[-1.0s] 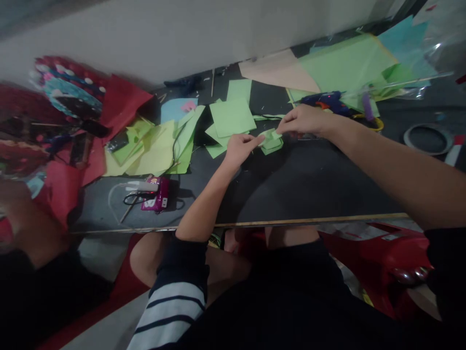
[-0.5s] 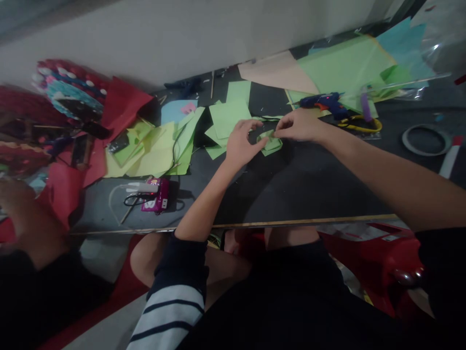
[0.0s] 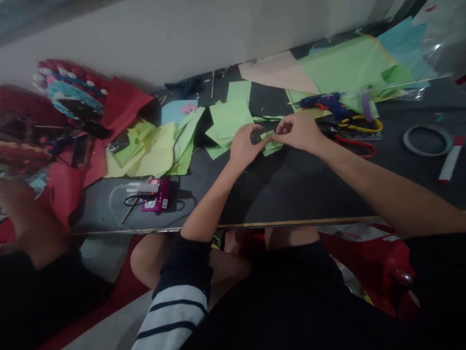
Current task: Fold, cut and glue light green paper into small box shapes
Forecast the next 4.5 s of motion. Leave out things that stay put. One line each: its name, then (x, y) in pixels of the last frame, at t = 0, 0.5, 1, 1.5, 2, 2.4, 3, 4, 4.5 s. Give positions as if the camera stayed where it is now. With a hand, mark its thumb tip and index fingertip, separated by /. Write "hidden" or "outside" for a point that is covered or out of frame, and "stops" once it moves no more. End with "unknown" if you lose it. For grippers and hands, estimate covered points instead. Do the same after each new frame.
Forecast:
left hand: (268, 138)/(262, 130) (265, 140)/(262, 137) (266, 140)/(261, 138) (265, 143)/(262, 137) (268, 141)/(265, 137) (267, 142)/(265, 137) (265, 143)/(266, 136) (273, 147)/(262, 137) (273, 156)/(270, 140)
right hand: (271, 139)/(276, 138) (270, 141)/(269, 134) (269, 140)/(266, 132) (269, 142)/(266, 136) (271, 141)/(266, 136) (268, 143)/(266, 137) (268, 143)/(267, 138) (272, 144)/(271, 134) (272, 151)/(269, 140)

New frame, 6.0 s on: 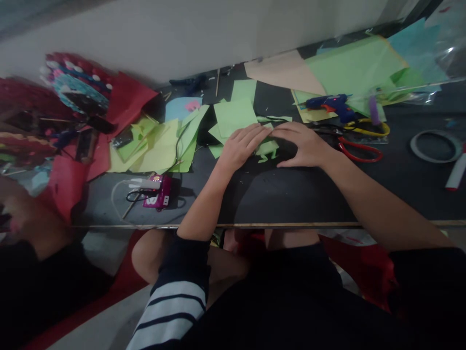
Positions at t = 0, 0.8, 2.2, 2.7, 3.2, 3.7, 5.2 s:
small light green paper box: (267, 150) (279, 148) (274, 146) (284, 132) (285, 129) (282, 136) (264, 138)
left hand: (255, 141)/(268, 131) (253, 140)/(256, 132) (271, 161)/(272, 131) (279, 142)/(281, 122) (292, 143)/(291, 104) (276, 142)/(295, 129) (274, 146)/(259, 133)
right hand: (272, 165)/(264, 138) (273, 166)/(263, 126) (280, 132)/(251, 130) (288, 148)/(285, 118) (293, 149)/(297, 133) (295, 152)/(293, 135) (268, 150)/(272, 126)

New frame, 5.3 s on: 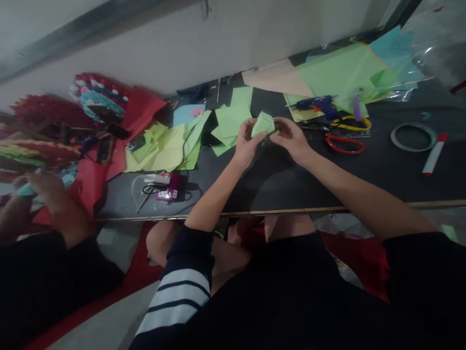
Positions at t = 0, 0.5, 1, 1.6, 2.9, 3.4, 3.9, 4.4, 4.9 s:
small light green paper box: (263, 125) (268, 129) (268, 130) (224, 91) (274, 128) (273, 129) stops
left hand: (266, 131)/(256, 124) (267, 135)/(269, 111) (265, 142)/(268, 114) (229, 104)/(226, 82) (274, 128)/(276, 129) (268, 122)/(277, 135) (259, 119)/(276, 133) (257, 121)/(271, 130) unknown
right hand: (267, 140)/(270, 122) (270, 140)/(267, 125) (269, 140)/(270, 125) (271, 146)/(267, 128) (276, 134)/(279, 120) (269, 136)/(266, 130) (271, 133)/(266, 126) (270, 134)/(264, 124) (268, 141)/(266, 132)

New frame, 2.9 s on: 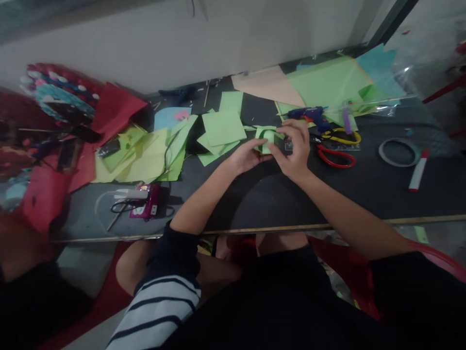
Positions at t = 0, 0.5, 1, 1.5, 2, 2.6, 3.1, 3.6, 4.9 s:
small light green paper box: (267, 139) (265, 140) (261, 139) (259, 138) (262, 140) (257, 138) (256, 141) (255, 141) (215, 95)
left hand: (267, 139)/(269, 140) (260, 132)/(269, 145) (250, 128)/(268, 142) (248, 129)/(263, 139) unknown
right hand: (269, 146)/(272, 131) (262, 147)/(258, 140) (263, 144)/(258, 136) (262, 145)/(256, 133) (261, 153)/(258, 142) (261, 153)/(261, 134) (255, 156)/(250, 146) (255, 163)/(249, 147) (262, 157)/(253, 134)

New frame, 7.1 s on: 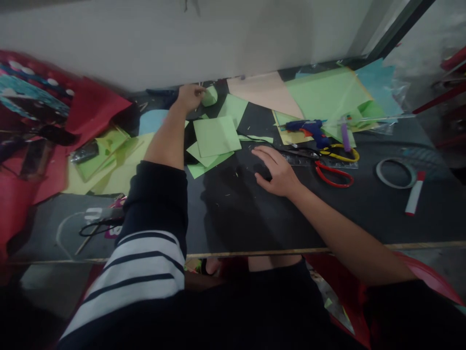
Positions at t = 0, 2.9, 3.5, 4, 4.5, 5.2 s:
blue hot glue gun: (309, 127) (309, 127) (309, 127) (309, 127) (309, 127) (323, 111)
right hand: (257, 173)/(246, 152) (254, 170)/(247, 156) (253, 171)/(246, 157) (257, 166)/(249, 159) (262, 163)/(254, 163) (328, 129)/(331, 123)

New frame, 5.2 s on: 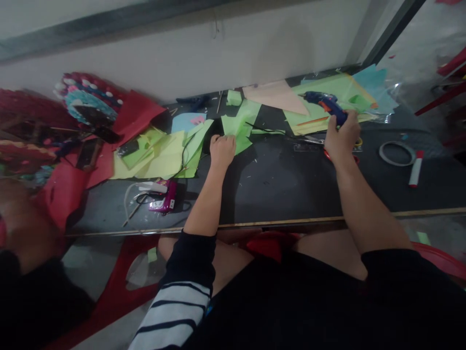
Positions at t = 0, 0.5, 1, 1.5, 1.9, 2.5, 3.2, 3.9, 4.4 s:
blue hot glue gun: (328, 103) (359, 28) (316, 86) (296, 97) (285, 103) (292, 107) stops
light green paper square: (239, 126) (242, 106) (281, 150) stops
clear plastic bag with purple label: (375, 114) (375, 114) (375, 114) (375, 114) (375, 114) (366, 112) (354, 122) (354, 111) hidden
left hand: (233, 138)/(235, 142) (236, 137)/(238, 138) (268, 163)/(264, 163) (252, 151)/(246, 146) (255, 153)/(256, 155) (247, 147)/(249, 151) (267, 162)/(271, 155) (266, 169)/(267, 154) (264, 165)/(265, 157)
right hand: (333, 120)/(335, 115) (365, 54)/(371, 48) (325, 95)/(326, 87) (308, 106)/(305, 98) (290, 107)/(290, 102) (338, 100)/(336, 96) (341, 119)/(346, 126) (342, 118)/(355, 116) (329, 120)/(345, 120)

